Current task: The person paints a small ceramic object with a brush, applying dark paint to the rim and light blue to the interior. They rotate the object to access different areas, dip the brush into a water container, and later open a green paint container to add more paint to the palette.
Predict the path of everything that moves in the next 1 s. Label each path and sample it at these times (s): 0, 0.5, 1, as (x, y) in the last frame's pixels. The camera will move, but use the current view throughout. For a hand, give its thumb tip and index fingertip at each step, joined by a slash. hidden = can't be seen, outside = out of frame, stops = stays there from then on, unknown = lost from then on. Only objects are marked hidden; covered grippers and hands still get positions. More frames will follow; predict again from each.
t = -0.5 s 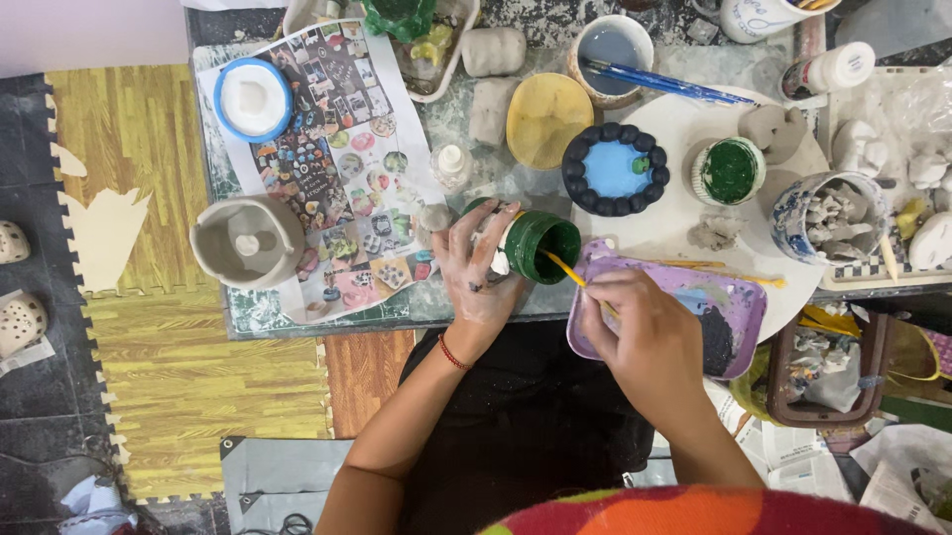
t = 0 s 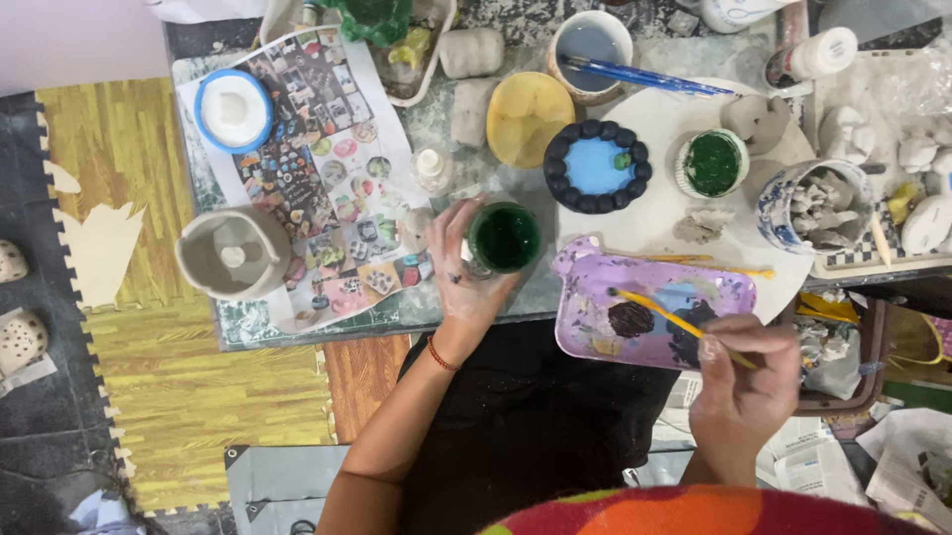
open green paint jar: (501, 239) (485, 228) (484, 230)
yellow-handled paintbrush: (681, 324) (667, 329) (656, 328)
right hand: (708, 338)/(727, 346) (678, 349)/(701, 353) (664, 352)/(685, 353)

